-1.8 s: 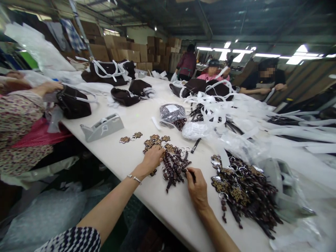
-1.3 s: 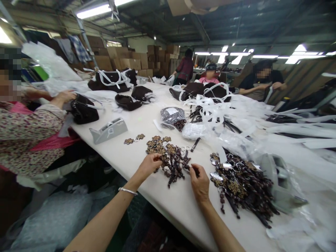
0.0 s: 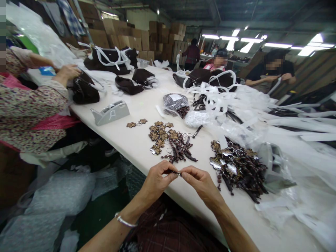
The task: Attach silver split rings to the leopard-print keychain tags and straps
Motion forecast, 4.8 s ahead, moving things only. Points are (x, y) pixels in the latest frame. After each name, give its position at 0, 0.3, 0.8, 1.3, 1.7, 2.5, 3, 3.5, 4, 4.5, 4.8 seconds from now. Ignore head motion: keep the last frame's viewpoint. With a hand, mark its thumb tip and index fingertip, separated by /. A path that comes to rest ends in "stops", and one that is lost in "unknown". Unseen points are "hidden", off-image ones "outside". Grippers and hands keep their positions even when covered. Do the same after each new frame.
leopard-print flower tag: (177, 174) (174, 174) (177, 178) (186, 178) (195, 177) (193, 176) (192, 181) (193, 188) (193, 194) (188, 192) (188, 189)
left hand: (178, 174)/(179, 173) (178, 175)/(179, 175) (179, 178)/(179, 176) (168, 152)/(169, 154) (166, 150)/(168, 152) (173, 156)/(174, 158) (180, 171)/(179, 172) (184, 178)/(181, 178) (183, 180)/(183, 184) (178, 183)/(183, 185) (177, 181)/(180, 185)
right hand: (182, 173)/(179, 174) (180, 176)/(179, 176) (178, 177)/(180, 179) (189, 169)/(189, 169) (193, 168)/(194, 167) (193, 170)/(193, 167) (191, 172)/(189, 170) (186, 174)/(186, 178) (190, 182)/(191, 183) (186, 188)/(186, 193) (186, 183)/(184, 187)

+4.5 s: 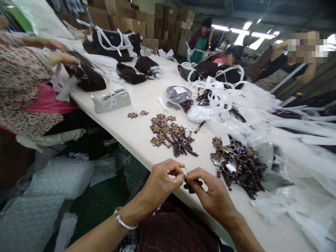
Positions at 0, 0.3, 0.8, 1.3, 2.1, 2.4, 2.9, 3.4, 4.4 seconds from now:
leopard-print flower tag: (191, 185) (190, 182) (171, 168) (169, 167) (177, 168) (172, 165) hidden hidden hidden
silver split ring: (184, 172) (182, 171) (175, 167) (171, 167) (179, 168) (175, 165) (177, 166) (179, 171) hidden
dark brown knotted strap: hidden hidden hidden (175, 150) (188, 170) (191, 175) (190, 187) hidden hidden
left hand: (181, 175)/(186, 178) (180, 174)/(183, 178) (172, 170)/(172, 173) (167, 168)/(166, 170) (175, 169)/(174, 172) (171, 167)/(171, 169) (175, 168)/(175, 171) (176, 174)/(180, 177) (152, 142)/(155, 142)
right hand: (189, 181)/(189, 186) (188, 176)/(186, 180) (188, 155)/(187, 157) (180, 150)/(177, 152) (190, 155)/(190, 155) (188, 155)/(185, 155) (180, 168)/(177, 166) (184, 173)/(178, 171) unknown

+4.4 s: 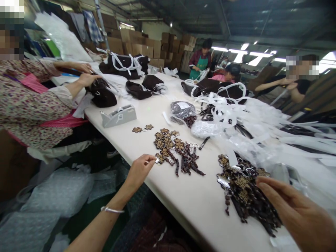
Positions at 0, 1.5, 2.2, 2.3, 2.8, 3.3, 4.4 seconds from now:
leopard-print flower tag: (160, 159) (182, 186) (188, 189) stops
silver split ring: hidden hidden hidden hidden (177, 168) (182, 182) (167, 187)
left hand: (155, 161)/(158, 160) (179, 186)/(177, 185) (181, 156)/(179, 152) (181, 156)/(179, 151) (175, 167)/(173, 164) (182, 180)/(177, 174) (167, 185)/(162, 189)

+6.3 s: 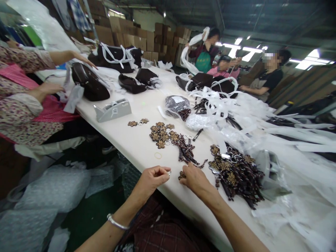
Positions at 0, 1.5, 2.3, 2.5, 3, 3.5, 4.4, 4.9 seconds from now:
leopard-print flower tag: (182, 176) (189, 189) (190, 195) (192, 195) (190, 199) (188, 193) (181, 188) (176, 179)
silver split ring: (169, 172) (180, 184) (182, 186) (182, 186) (181, 184) (180, 184) (179, 183) (177, 181)
left hand: (170, 176)/(169, 178) (181, 188)/(178, 183) (181, 187)/(182, 190) (182, 186)/(181, 188) (179, 185)/(181, 188) (176, 184)/(181, 188) (176, 186)/(178, 190) (174, 182)/(175, 186)
right hand: (183, 180)/(184, 173) (183, 183)/(181, 182) (185, 186)/(180, 187) (184, 187)/(180, 187) (187, 190)/(187, 190) (186, 189)/(184, 191) (193, 181)/(191, 182) (186, 161)/(184, 160)

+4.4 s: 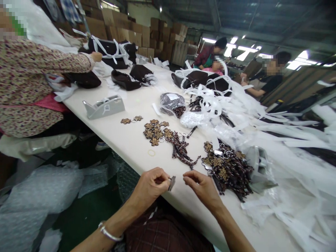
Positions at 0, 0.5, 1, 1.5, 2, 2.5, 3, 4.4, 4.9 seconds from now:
leopard-print flower tag: (172, 183) (166, 175) (163, 171) (166, 170) (167, 174) (167, 203) hidden hidden hidden
silver split ring: (171, 179) (169, 177) (165, 174) (168, 173) (170, 178) (174, 185) hidden hidden hidden
dark brown knotted strap: hidden (187, 179) (187, 178) (184, 199) hidden hidden hidden hidden hidden
leopard-print flower tag: hidden hidden hidden hidden hidden hidden hidden (162, 154) (169, 163)
left hand: (168, 182)/(169, 186) (165, 179)/(167, 183) (162, 176)/(164, 179) (164, 176)/(168, 179) (166, 179)/(170, 184) (172, 181)/(173, 187) (157, 164)/(160, 166) (162, 155)/(166, 150) (167, 160)/(172, 152)
right hand: (185, 177)/(184, 178) (180, 158)/(178, 157) (184, 161)/(182, 161) (171, 176)/(171, 179) (175, 180)/(171, 182) (172, 190)/(171, 190) unknown

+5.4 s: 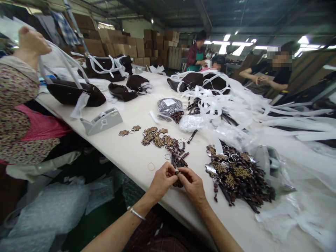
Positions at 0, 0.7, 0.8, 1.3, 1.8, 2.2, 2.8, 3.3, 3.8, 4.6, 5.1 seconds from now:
leopard-print flower tag: (177, 180) (186, 186) (185, 186) (191, 186) (189, 194) (191, 200) (187, 204) (185, 204) (196, 206) (190, 199) (192, 204)
silver split ring: hidden hidden (168, 157) (171, 165) (176, 177) (177, 179) (177, 181) (180, 183) (187, 191) (181, 186) (182, 189)
left hand: (178, 176)/(174, 173) (170, 166)/(171, 166) (167, 161)/(169, 160) (169, 157)/(170, 160) (175, 174)/(177, 178) (176, 177)/(180, 180) (177, 177)/(181, 179) (178, 179)/(183, 181) (184, 192)/(189, 192) (181, 189)/(179, 191) (182, 189)/(180, 189)
right hand: (179, 173)/(179, 169) (185, 177)/(186, 174) (186, 177)/(186, 175) (191, 177)/(192, 176) (191, 183)/(190, 180) (192, 187)/(190, 184) (189, 191)/(188, 189) (186, 190)/(184, 187) (193, 191)/(190, 188) (191, 188)/(190, 185) (188, 192)/(188, 189)

